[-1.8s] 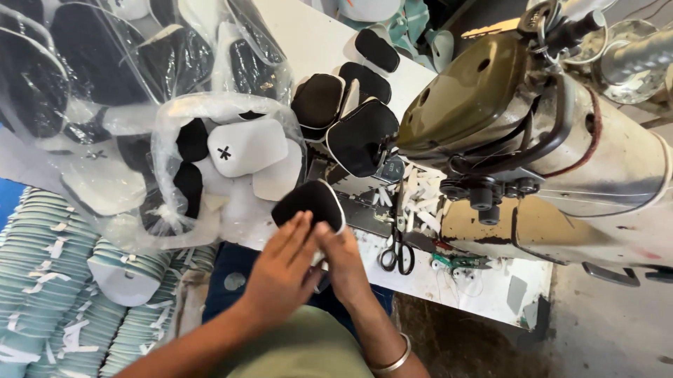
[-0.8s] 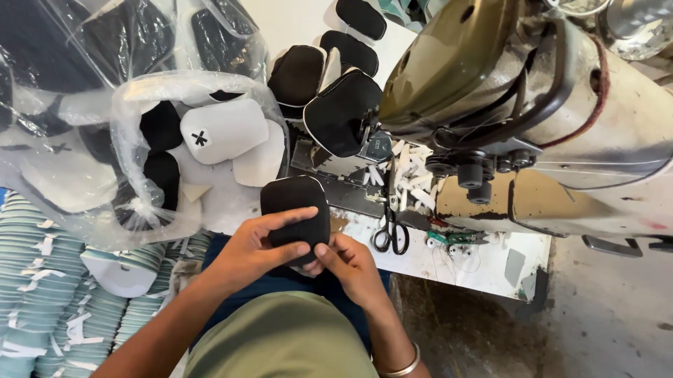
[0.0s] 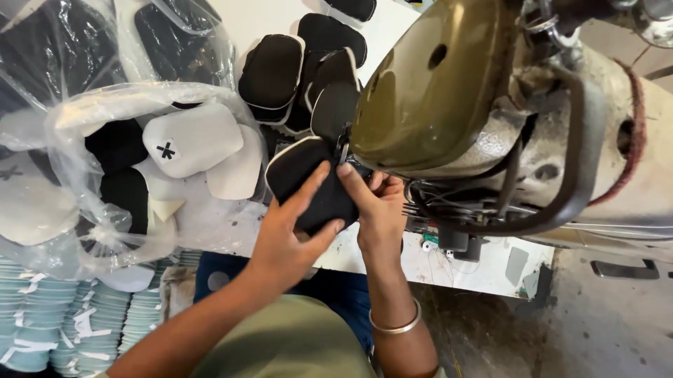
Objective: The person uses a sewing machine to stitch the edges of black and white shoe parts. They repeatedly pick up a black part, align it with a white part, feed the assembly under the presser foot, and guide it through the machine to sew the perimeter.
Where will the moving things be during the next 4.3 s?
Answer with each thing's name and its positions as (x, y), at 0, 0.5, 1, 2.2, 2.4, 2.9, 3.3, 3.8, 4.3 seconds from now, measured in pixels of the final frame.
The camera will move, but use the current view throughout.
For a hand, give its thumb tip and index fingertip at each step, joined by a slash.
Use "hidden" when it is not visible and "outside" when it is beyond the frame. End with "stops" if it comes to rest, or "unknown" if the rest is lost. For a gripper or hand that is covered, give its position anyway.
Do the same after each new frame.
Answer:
black and white shoe tongue: (310, 187) (312, 161) (316, 140) (312, 134) (306, 114) (300, 112) (299, 130) (305, 160) (320, 124)
left hand: (338, 228)/(324, 170) (327, 210)/(333, 148) (315, 189)/(341, 129) (298, 123)/(287, 83) (292, 107)/(291, 68) (280, 121)/(277, 90) (288, 141)/(288, 113) (313, 202)/(310, 179) (329, 170)/(330, 141)
right hand: (346, 175)/(372, 187) (346, 192)/(371, 199) (340, 189)/(365, 202) (348, 168)/(376, 188) (381, 144)/(380, 141) (398, 136)/(391, 144) (347, 159)/(369, 177) (346, 174)/(368, 185) (456, 206)/(481, 214)

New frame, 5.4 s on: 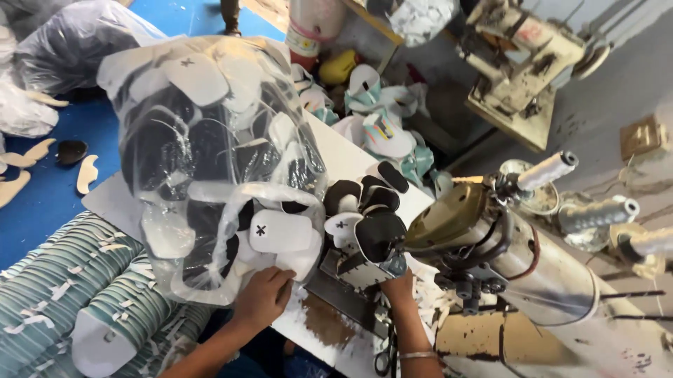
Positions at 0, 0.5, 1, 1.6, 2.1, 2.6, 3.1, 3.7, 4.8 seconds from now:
black and white shoe tongue: (281, 231) (281, 231) (279, 241) (302, 330) (294, 331) (329, 367) (366, 331) (372, 286) (376, 258)
left hand: (290, 286)/(293, 276) (277, 269)/(271, 253) (263, 255)/(263, 245) (267, 329)/(283, 324) (280, 343)/(295, 322) outside (382, 368)/(395, 333) (377, 315)/(394, 280) (384, 294)/(392, 260)
right hand: (383, 264)/(388, 261) (406, 306)/(414, 304) unknown

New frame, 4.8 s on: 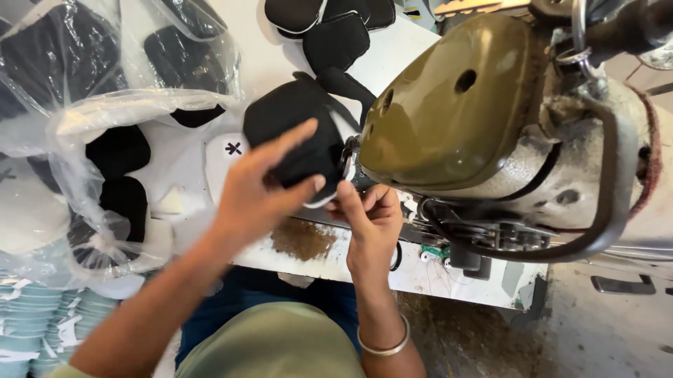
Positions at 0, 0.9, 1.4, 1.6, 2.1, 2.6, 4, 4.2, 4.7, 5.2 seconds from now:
black and white shoe tongue: (297, 139) (302, 174) (307, 137) (311, 129) (317, 115) stops
black and white shoe tongue: (197, 114) (197, 114) (197, 114) (197, 114) (163, 114) (240, 262) (302, 218) (307, 192) (306, 171) (312, 138)
left hand: (320, 190)/(319, 134) (318, 223)/(314, 202) (326, 192)/(325, 161) (315, 177)/(320, 148) (160, 119)/(113, 109) (213, 249)/(184, 204) (330, 260)/(317, 201) (329, 233)/(327, 169) (315, 219)/(329, 159) (311, 188)/(339, 123)
right hand: (347, 188)/(366, 204) (345, 190)/(367, 204) (391, 228)/(415, 234) (557, 258)/(596, 283) (475, 248)/(492, 250) (262, 281)/(274, 235) (335, 197)/(346, 199) (349, 181)/(370, 193) (340, 199)/(363, 206) (338, 190)/(359, 203)

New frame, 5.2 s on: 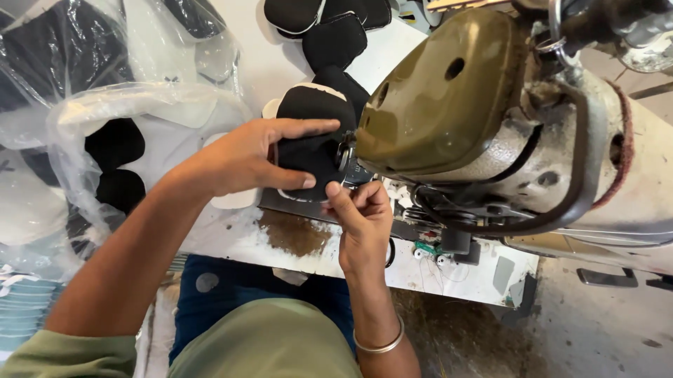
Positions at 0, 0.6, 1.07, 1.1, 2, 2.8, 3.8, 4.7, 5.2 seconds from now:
black and white shoe tongue: (313, 140) (283, 152) (292, 158) (293, 160) (323, 144) (309, 130) stops
black and white shoe tongue: (233, 189) (233, 189) (233, 189) (233, 189) (233, 189) (217, 171) (269, 241) (282, 253) (297, 217)
left hand: (311, 185)/(340, 125) (314, 192)/(292, 145) (290, 188)/(277, 155) (292, 192)/(280, 161) (334, 194)/(333, 160) (223, 188)/(163, 152) (256, 269)/(272, 238) (288, 305)/(298, 245) (326, 258)/(317, 206)
right hand: (337, 189)/(357, 202) (339, 186)/(361, 199) (349, 177)/(368, 197) (349, 177)/(367, 197) (367, 202)/(392, 200) (476, 249)/(488, 252) (300, 253)/(285, 249) (311, 275)/(308, 260) (331, 206)/(339, 205)

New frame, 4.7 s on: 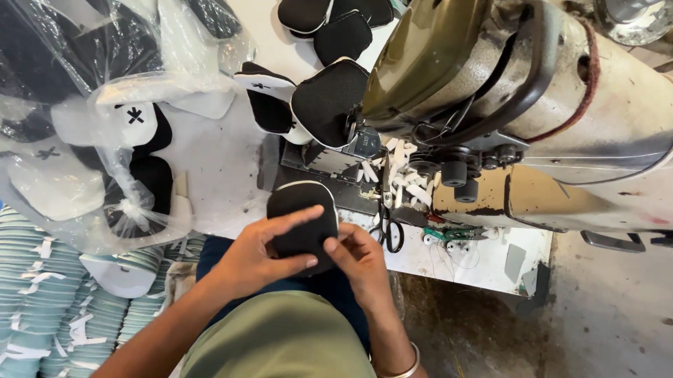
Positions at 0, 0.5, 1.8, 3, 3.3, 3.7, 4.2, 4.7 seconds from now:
black and white shoe tongue: (303, 226) (317, 190) (328, 119) (316, 159) (323, 130) (336, 118) (334, 107) (334, 107)
black and white shoe tongue: (128, 122) (128, 122) (128, 122) (128, 122) (128, 122) (128, 122) (118, 114) (186, 159)
left hand: (311, 263)/(319, 210) (345, 221)/(337, 171) (333, 149)/(355, 101) (330, 187)/(328, 163) (340, 162)/(340, 132) (326, 147)/(328, 121) (139, 117)/(106, 68) (210, 183)/(209, 147)
right hand: (330, 243)/(327, 232) (349, 177)/(355, 177) (352, 160)/(373, 181) (355, 165)/(374, 178) (391, 179)/(414, 187) (534, 225)/(560, 241) (398, 201)/(410, 202) (316, 236)/(330, 218)

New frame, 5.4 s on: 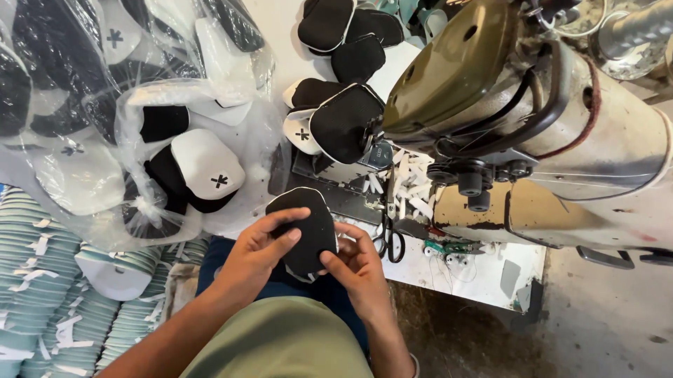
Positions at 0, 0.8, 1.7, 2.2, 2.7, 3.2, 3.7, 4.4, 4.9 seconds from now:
black and white shoe tongue: (302, 231) (303, 235) (329, 205) (339, 167) (344, 152) (342, 128) (328, 141) (340, 150) (366, 128)
left hand: (288, 230)/(301, 210) (306, 243)/(313, 216) (354, 237)/(355, 192) (358, 202)/(356, 151) (351, 186)/(361, 134) (357, 162)/(363, 118) (321, 154)/(314, 127) (353, 185)/(351, 156) (363, 149)/(370, 130)
right hand: (326, 257)/(333, 226) (331, 265)/(331, 252) (359, 207)/(356, 197) (361, 192)/(380, 187) (360, 194)/(375, 198) (368, 174)/(382, 189) (366, 174)/(383, 188) (368, 185)/(384, 193) (542, 241)/(570, 257)

